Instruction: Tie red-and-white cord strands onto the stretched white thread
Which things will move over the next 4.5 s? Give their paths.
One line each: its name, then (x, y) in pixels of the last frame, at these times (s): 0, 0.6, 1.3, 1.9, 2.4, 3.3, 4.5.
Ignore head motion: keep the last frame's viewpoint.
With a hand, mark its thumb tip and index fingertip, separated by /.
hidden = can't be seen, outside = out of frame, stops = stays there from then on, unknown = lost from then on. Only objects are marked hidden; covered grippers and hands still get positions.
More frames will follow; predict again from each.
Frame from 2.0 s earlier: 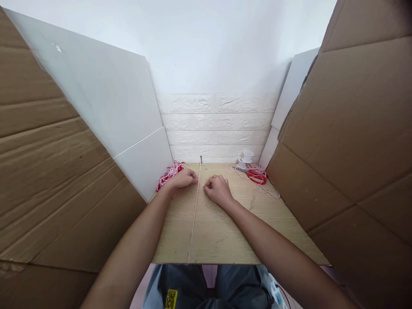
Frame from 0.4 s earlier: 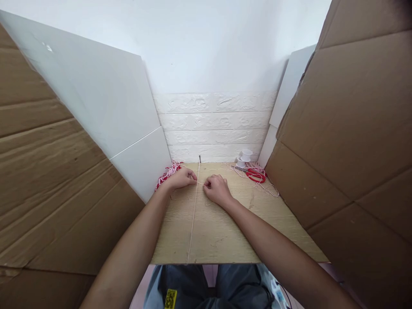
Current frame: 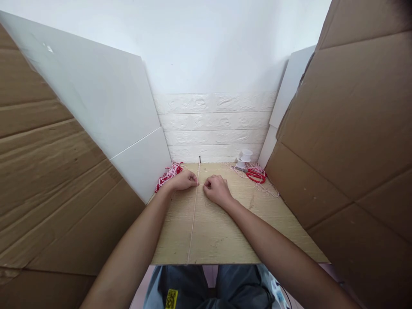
thin pale cord: (198, 184) (200, 185) (193, 173) (190, 172) (190, 173) (190, 175) (192, 177)
left hand: (198, 186)/(196, 186) (202, 188)/(200, 186) (187, 167)/(184, 170) (176, 160)/(176, 160) (177, 157)/(176, 157) (175, 153)/(172, 153) (187, 163)/(182, 170)

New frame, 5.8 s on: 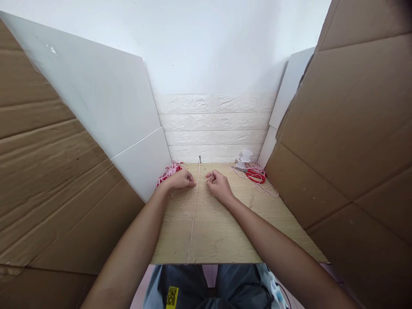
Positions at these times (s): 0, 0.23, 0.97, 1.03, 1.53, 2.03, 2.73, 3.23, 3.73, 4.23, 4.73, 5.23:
left hand: (195, 186)/(192, 186) (193, 186)/(191, 187) (194, 186)/(193, 186) (194, 186)/(193, 186) (195, 184)/(194, 185) (193, 183)/(193, 186) (195, 182)/(195, 185) (192, 181)/(189, 183) (192, 180)/(190, 182) (191, 178)/(188, 180) (195, 178)/(195, 181) (193, 175)/(191, 179)

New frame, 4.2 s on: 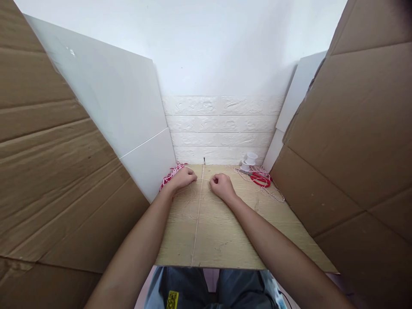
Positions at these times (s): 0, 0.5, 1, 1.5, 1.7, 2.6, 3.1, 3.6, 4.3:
left hand: (195, 179)/(192, 181) (199, 179)/(199, 182) (197, 176)/(195, 179) (200, 176)/(201, 179) (200, 176)/(202, 179) (200, 175)/(201, 177) (198, 174)/(198, 177) stops
right hand: (213, 182)/(212, 185) (208, 181)/(207, 183) (211, 180)/(210, 182) (209, 178)/(207, 176) (207, 177)/(205, 178) (206, 176)/(204, 176) (208, 176)/(206, 177) (209, 176)/(207, 177) (212, 170)/(209, 171)

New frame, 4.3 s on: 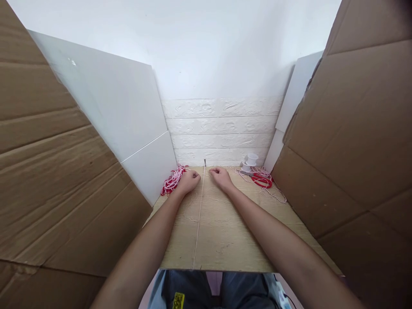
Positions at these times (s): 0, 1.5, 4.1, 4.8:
thin pale cord: (204, 174) (205, 175) (226, 170) (225, 180)
left hand: (198, 178)/(198, 182) (196, 178)/(200, 172) (196, 179)/(192, 182) (198, 181)/(196, 183)
right hand: (213, 172)/(210, 172) (213, 182)/(209, 183) (258, 153)/(257, 162) (249, 197)/(250, 197)

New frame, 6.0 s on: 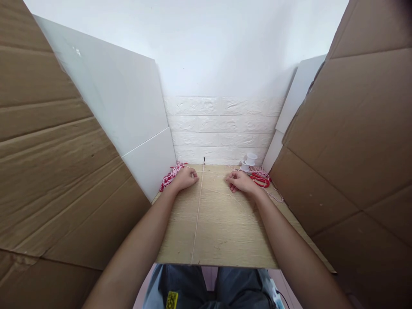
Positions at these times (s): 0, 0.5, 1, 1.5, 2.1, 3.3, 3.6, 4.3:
thin pale cord: (215, 176) (215, 176) (211, 178) (204, 183) (203, 187) (199, 179) (197, 177) (202, 182)
left hand: (197, 179)/(197, 180) (197, 178)/(197, 179) (197, 178)/(197, 179) (198, 179)/(198, 180) (200, 187)/(201, 185) (192, 163)/(191, 166) (192, 161)/(191, 165) (200, 179)/(199, 179)
right hand: (225, 181)/(228, 181) (231, 186)/(228, 185) (222, 185)/(222, 186) (210, 194)/(211, 197) (208, 191)/(208, 193) stops

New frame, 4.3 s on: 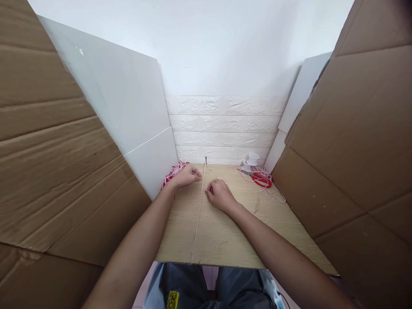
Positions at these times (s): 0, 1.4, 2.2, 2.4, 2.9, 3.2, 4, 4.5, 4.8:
thin pale cord: (203, 182) (192, 182) (194, 179) (193, 174) (193, 173) (188, 184) (197, 189) stops
left hand: (201, 179)/(200, 178) (192, 162)/(193, 165) (188, 159)/(188, 160) (189, 158)/(191, 160) (189, 155)/(189, 157) (184, 160)/(184, 164) (195, 181)/(200, 174) (195, 185)/(194, 182) (195, 188)/(193, 185)

